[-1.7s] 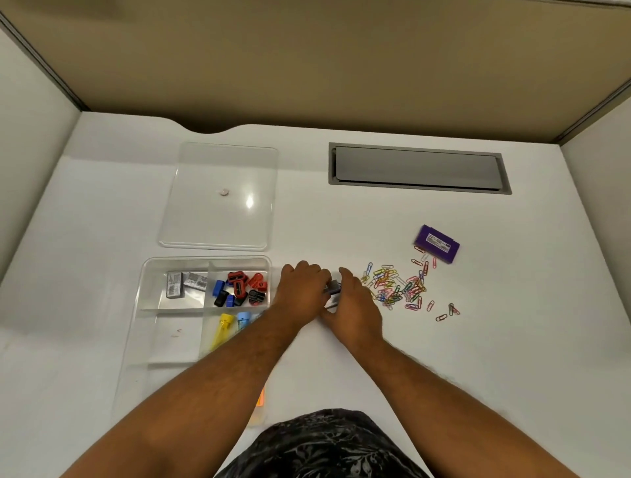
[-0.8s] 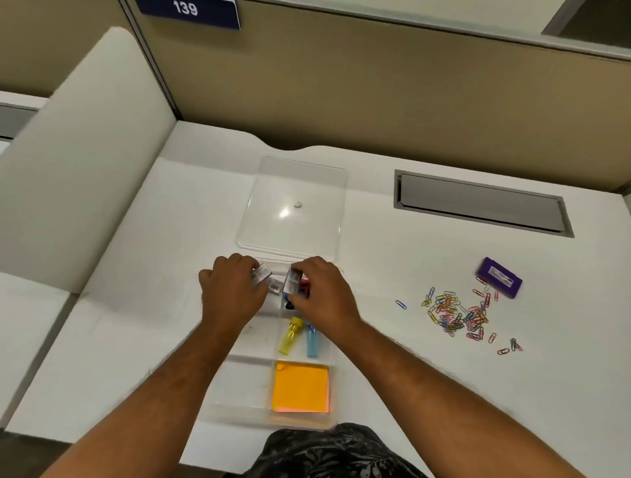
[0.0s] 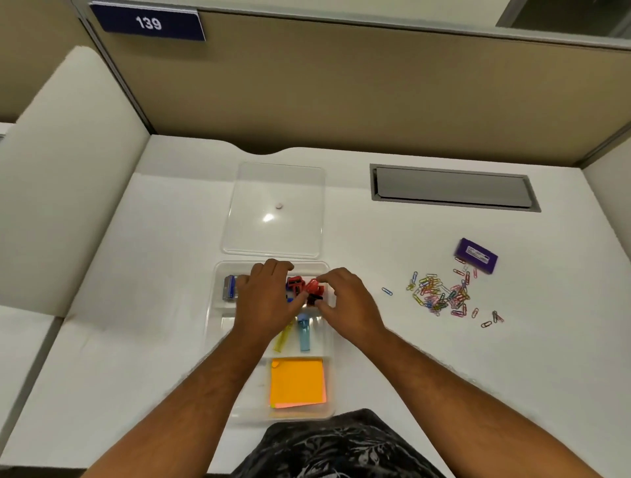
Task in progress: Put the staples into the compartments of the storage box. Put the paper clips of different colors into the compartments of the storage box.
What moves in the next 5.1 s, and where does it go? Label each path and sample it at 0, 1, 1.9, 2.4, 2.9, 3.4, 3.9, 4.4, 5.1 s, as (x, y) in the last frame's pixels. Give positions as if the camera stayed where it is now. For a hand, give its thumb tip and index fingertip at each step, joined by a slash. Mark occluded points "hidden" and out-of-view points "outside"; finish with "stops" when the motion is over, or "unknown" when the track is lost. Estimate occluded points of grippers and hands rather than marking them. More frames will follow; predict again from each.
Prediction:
colored paper clips: (444, 294) (445, 297) (438, 296) (433, 300) (365, 309) (254, 326) (254, 335) (242, 334) (242, 334)
left hand: (308, 292)/(291, 269) (431, 308)/(425, 276) (444, 297)/(445, 294) (432, 303)/(437, 300) (349, 317)/(354, 312) (228, 335)/(234, 329) (233, 330)/(237, 323) (341, 333)/(348, 322) (388, 328)/(394, 316)
right hand: (316, 300)/(317, 280) (467, 317)/(486, 298) (448, 301)/(448, 295) (444, 308)/(446, 302) (379, 313)/(381, 309) (262, 329)/(261, 326) (268, 330)/(256, 316) (372, 330)/(364, 317) (440, 326)/(437, 305)

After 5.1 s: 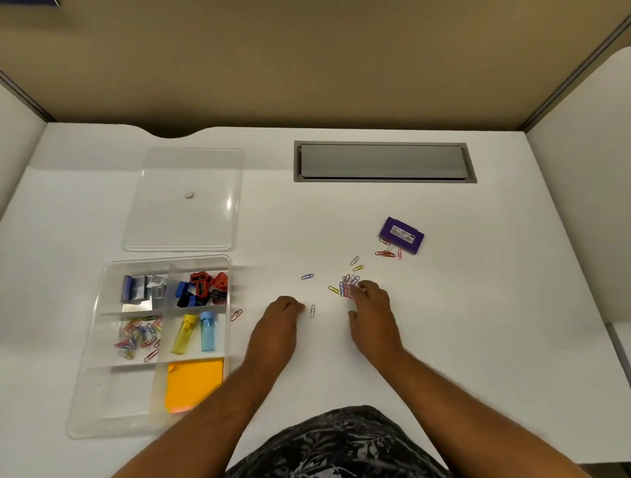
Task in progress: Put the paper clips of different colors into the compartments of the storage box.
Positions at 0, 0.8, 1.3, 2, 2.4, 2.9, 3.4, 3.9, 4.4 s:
colored paper clips: (139, 337) (343, 287) (335, 292) (331, 297) (221, 316) (126, 337) (134, 343) stops
left hand: (293, 319)/(302, 305) (327, 314)/(328, 280) (336, 294)/(339, 276) (317, 302)/(317, 307) (202, 326)/(203, 324) (109, 340)/(112, 334) (136, 331)/(144, 322) (270, 341)/(265, 310) (285, 320)/(267, 290)
right hand: (353, 311)/(352, 289) (345, 295)/(354, 270) (340, 295)/(338, 289) (334, 301)/(334, 292) (218, 318)/(216, 309) (134, 332)/(132, 322) (176, 327)/(169, 316) (299, 324)/(294, 308) (360, 283)/(372, 256)

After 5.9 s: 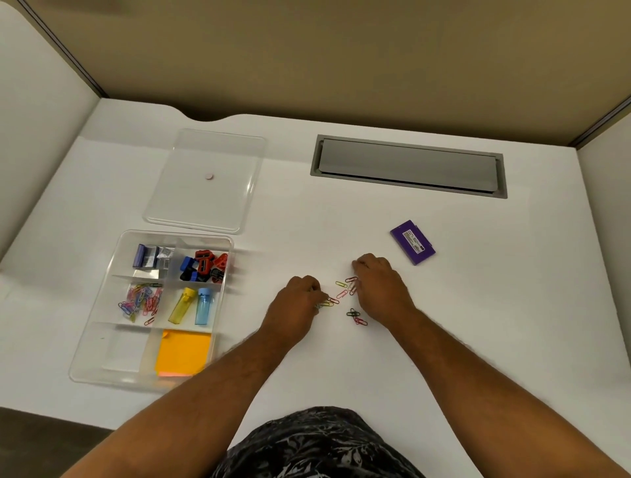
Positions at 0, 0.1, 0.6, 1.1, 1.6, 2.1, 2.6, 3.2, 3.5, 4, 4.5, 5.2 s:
colored paper clips: (341, 294) (339, 295) (340, 299) (339, 307) (337, 302) (249, 301) (138, 300) (136, 304) (136, 304) (331, 312) (327, 312) (322, 313)
left hand: (315, 306)/(325, 292) (313, 309)/(325, 289) (325, 312)/(331, 275) (339, 312)/(339, 303) (317, 314)/(323, 312) (226, 312)/(228, 308) (107, 297)/(107, 294) (206, 319)/(209, 307) (277, 339)/(282, 315) (319, 340)/(317, 307) (328, 315)/(327, 315) (303, 322)/(311, 318)
right hand: (362, 283)/(355, 266) (360, 294)/(354, 282) (345, 315)/(348, 281) (348, 301)/(347, 303) (350, 305)/(346, 303) (237, 297)/(236, 294) (129, 293)/(131, 294) (248, 313)/(242, 306) (325, 340)/(346, 316) (328, 334)/(346, 295) (332, 317)/(334, 319) (331, 320)/(333, 321)

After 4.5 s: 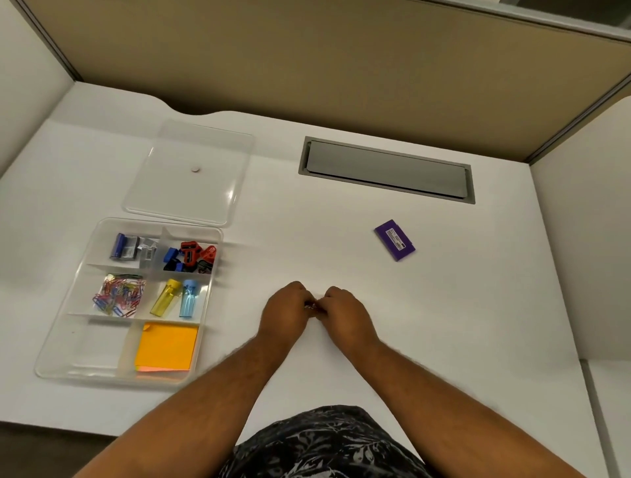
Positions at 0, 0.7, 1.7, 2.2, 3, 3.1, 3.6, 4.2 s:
colored paper clips: (314, 306) (311, 305) (103, 294) (74, 297) (320, 310) (319, 308) (323, 306) (325, 304)
left hand: (317, 307)/(315, 307) (293, 314)/(300, 309) (87, 290)/(91, 283) (159, 287)/(163, 279) (316, 312)/(312, 306) (314, 304)/(311, 308) (312, 301)/(312, 298) (309, 304)/(302, 304)
right hand: (320, 309)/(321, 312) (319, 312)/(321, 312) (125, 293)/(119, 287) (233, 296)/(226, 288) (322, 312)/(328, 314) (329, 310)/(328, 317) (334, 315)/(332, 311) (339, 311)/(337, 300)

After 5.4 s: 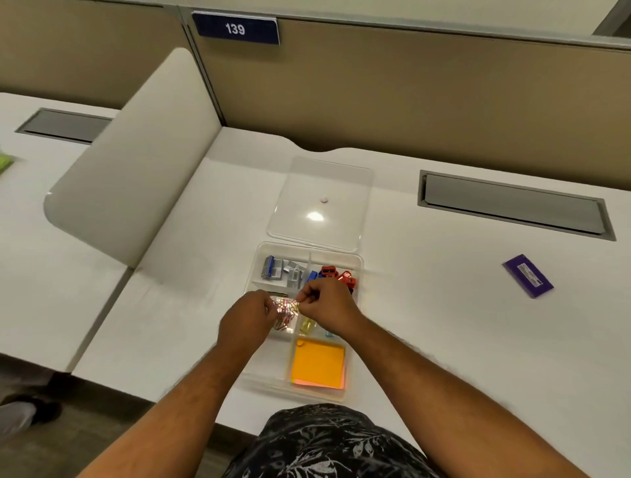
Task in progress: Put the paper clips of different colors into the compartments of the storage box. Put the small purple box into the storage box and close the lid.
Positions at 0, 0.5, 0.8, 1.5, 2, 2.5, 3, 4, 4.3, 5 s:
small purple box with gray side: (528, 276) (528, 276) (528, 276) (515, 276) (508, 280) (390, 292) (271, 322) (265, 353) stops
left hand: (273, 305)/(271, 308) (323, 292)/(324, 288) (411, 295)/(414, 285) (516, 280)/(505, 259) (514, 267)/(493, 255) (401, 290)/(400, 282) (267, 316)/(263, 312) (254, 327)/(252, 318) (267, 277)/(265, 267) (280, 217)/(273, 200)
right hand: (302, 308)/(297, 303) (355, 297)/(351, 290) (440, 299)/(437, 290) (514, 292)/(538, 280) (501, 293)/(534, 270) (413, 314)/(418, 280) (290, 320)/(287, 314) (279, 330)/(280, 330) (302, 297)/(301, 292) (338, 235)/(356, 226)

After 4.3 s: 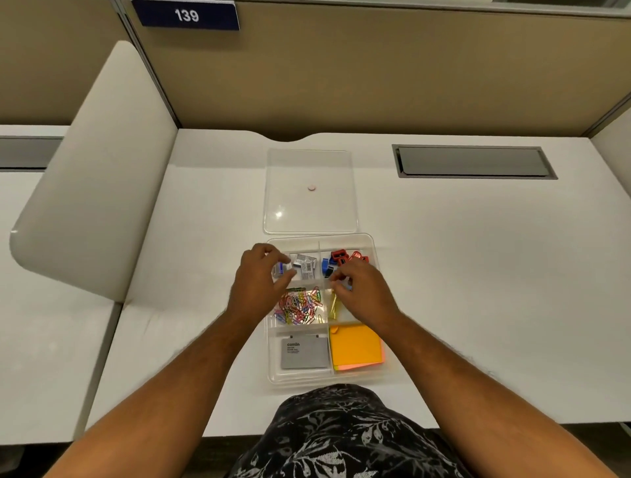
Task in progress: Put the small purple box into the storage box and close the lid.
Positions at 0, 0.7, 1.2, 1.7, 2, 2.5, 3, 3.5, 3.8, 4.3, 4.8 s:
clear plastic lid: (311, 190) (311, 190) (303, 169) (317, 272) (328, 304) stops
left hand: (293, 272)/(287, 263) (278, 212)/(265, 196) (254, 208)/(254, 189) (247, 262)/(251, 250) (262, 300)/(263, 282) (277, 297)/(270, 272) (308, 278)/(280, 247) (316, 287)/(285, 248) (327, 289)/(297, 238) (325, 297)/(295, 239) (279, 343)/(265, 318)
right hand: (334, 283)/(330, 279) (341, 219)/(354, 207) (351, 198)/(356, 190) (371, 233)/(364, 236) (369, 290)/(370, 264) (369, 292)/(376, 266) (345, 285)/(371, 251) (343, 292)/(370, 249) (346, 300)/(371, 237) (346, 300)/(368, 232) (389, 358)/(392, 336)

